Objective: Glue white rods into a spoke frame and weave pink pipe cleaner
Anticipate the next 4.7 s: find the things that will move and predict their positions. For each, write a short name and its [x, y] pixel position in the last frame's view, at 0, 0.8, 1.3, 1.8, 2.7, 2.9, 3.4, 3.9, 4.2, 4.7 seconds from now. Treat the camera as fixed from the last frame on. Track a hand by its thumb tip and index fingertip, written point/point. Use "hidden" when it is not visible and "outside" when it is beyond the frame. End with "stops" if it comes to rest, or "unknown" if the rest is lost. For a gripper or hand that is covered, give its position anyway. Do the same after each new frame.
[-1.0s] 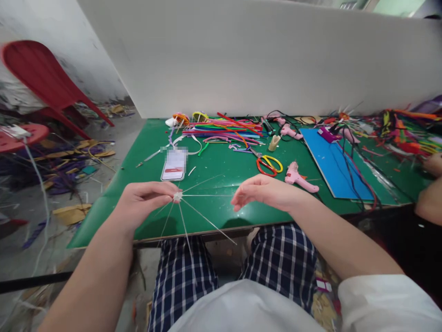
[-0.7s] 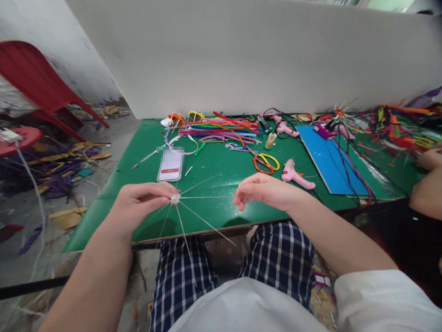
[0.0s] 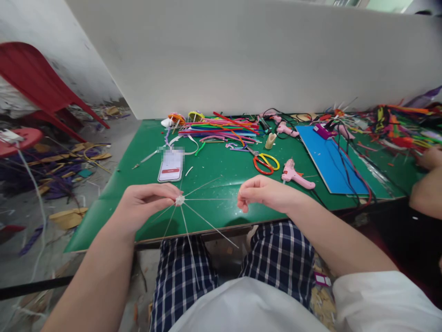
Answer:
white rod spoke frame: [180, 200] [184, 199] [184, 199] [191, 203] [205, 204] [204, 219] [203, 209] [214, 200] [220, 200] [224, 208]
left hand: [171, 201]/[175, 199] [175, 201]/[177, 200] [175, 201]/[176, 199] [180, 205]/[182, 203] [189, 208]/[194, 206] [189, 221]/[193, 218] [200, 226]/[202, 223] [210, 223]/[210, 219] [213, 223]/[214, 217] [211, 223]/[210, 209]
right hand: [238, 194]/[241, 206] [236, 198]/[239, 205] [239, 201]/[239, 206] [248, 184]/[243, 184] unknown

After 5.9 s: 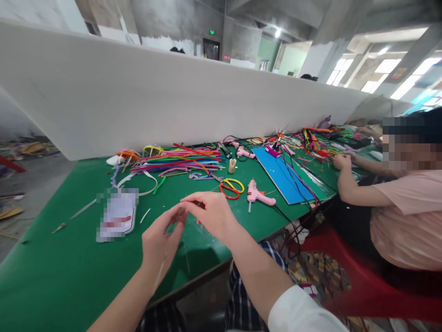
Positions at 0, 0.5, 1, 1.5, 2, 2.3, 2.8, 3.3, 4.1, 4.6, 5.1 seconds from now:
white rod spoke frame: [184, 207] [179, 206] [177, 206] [184, 208] [186, 205] [189, 203] [189, 201] [182, 203] [175, 202] [182, 202] [183, 205]
left hand: [186, 218]/[183, 204] [180, 208]/[181, 205] [178, 204]/[177, 196] [185, 207]/[185, 197] [186, 207]/[187, 205] [184, 206]/[186, 204] [181, 205]/[184, 202] [182, 205]/[183, 198] [175, 203]/[176, 202] [182, 204]/[183, 203] [184, 206]/[184, 206]
right hand: [182, 203]/[177, 201] [196, 193]/[195, 188] [202, 197]/[200, 197] [187, 206]/[185, 207] [188, 206]/[188, 205] [189, 202]/[192, 204] [189, 198]/[192, 201] [183, 204]/[181, 203] [207, 200]/[204, 190] [193, 207]/[187, 203] [190, 207]/[184, 205]

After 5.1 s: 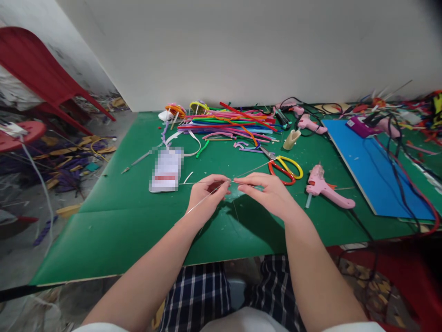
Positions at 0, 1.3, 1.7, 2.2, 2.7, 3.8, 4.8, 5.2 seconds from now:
white rod spoke frame: [231, 181] [232, 181] [233, 181] [220, 175] [217, 175] [218, 173] stops
bunch of light blue pipe cleaners: hidden hidden hidden hidden hidden [210, 115] [220, 124] [219, 123]
left hand: [231, 182]/[230, 182] [230, 183]/[231, 181] [231, 182]/[232, 178] [222, 173]/[220, 174] [216, 169]/[218, 172] stops
right hand: [241, 188]/[233, 182] [237, 186]/[229, 183] [237, 185]/[229, 184] [259, 133]/[255, 132] [230, 126]/[229, 120] [226, 121]/[219, 117] [228, 130]/[228, 126] [227, 128]/[228, 127]

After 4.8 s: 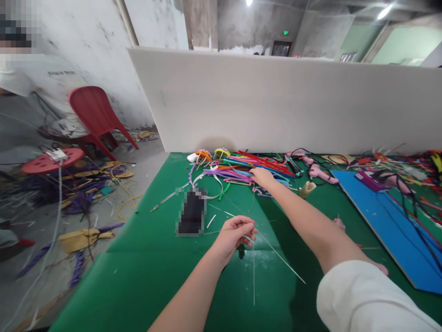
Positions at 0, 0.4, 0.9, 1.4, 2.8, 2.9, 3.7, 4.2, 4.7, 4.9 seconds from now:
bunch of light blue pipe cleaners: [243, 172] [243, 171] [243, 172] [253, 161] [299, 129] [306, 128] [244, 194] stops
bunch of multicolored pipe cleaners: [262, 163] [262, 163] [262, 163] [262, 163] [262, 163] [262, 163] [262, 163] [252, 150] stops
right hand: [250, 177]/[250, 173] [250, 176]/[250, 174] [248, 175]/[249, 173] [257, 162]/[257, 164] [287, 133]/[278, 134] [292, 130]/[283, 128] [242, 172]/[240, 159] [252, 156]/[252, 155] stops

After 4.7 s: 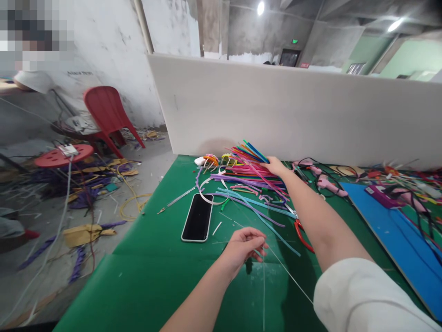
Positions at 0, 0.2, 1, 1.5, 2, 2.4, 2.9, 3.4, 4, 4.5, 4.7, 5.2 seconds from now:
bunch of light blue pipe cleaners: [255, 205] [255, 205] [255, 205] [255, 205] [255, 205] [255, 205] [255, 205] [255, 205] [259, 196] [259, 181] [257, 181] [260, 174]
bunch of multicolored pipe cleaners: [261, 160] [260, 159] [258, 169] [262, 174] stops
right hand: [260, 163]/[259, 161] [258, 163]/[259, 162] [257, 172]/[255, 171] [262, 172]/[255, 170] [258, 170]/[255, 167] [259, 176]/[250, 169] [256, 183]/[260, 184] [257, 166]/[256, 165] [252, 193]/[251, 191] [256, 185]/[257, 183] [256, 185]/[257, 183] [256, 181]/[262, 179]

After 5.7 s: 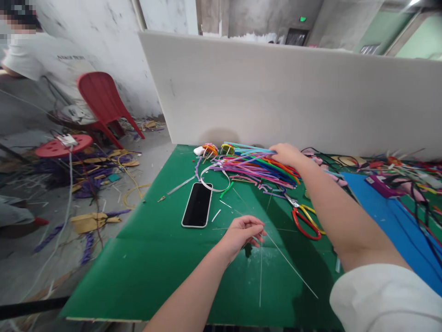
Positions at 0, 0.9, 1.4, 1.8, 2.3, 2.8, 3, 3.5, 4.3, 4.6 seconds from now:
bunch of light blue pipe cleaners: [268, 151] [256, 160] [253, 162] [268, 144] [254, 181] [247, 155] [242, 154] [243, 155] [244, 157] [249, 152]
right hand: [268, 157]/[268, 157] [256, 167]/[254, 164] [250, 168]/[252, 167] [262, 148]/[263, 152] [252, 187]/[251, 181] [244, 160]/[244, 160] [240, 158]/[240, 157] [243, 162]/[245, 159] [246, 162]/[248, 159] [247, 158]/[248, 157]

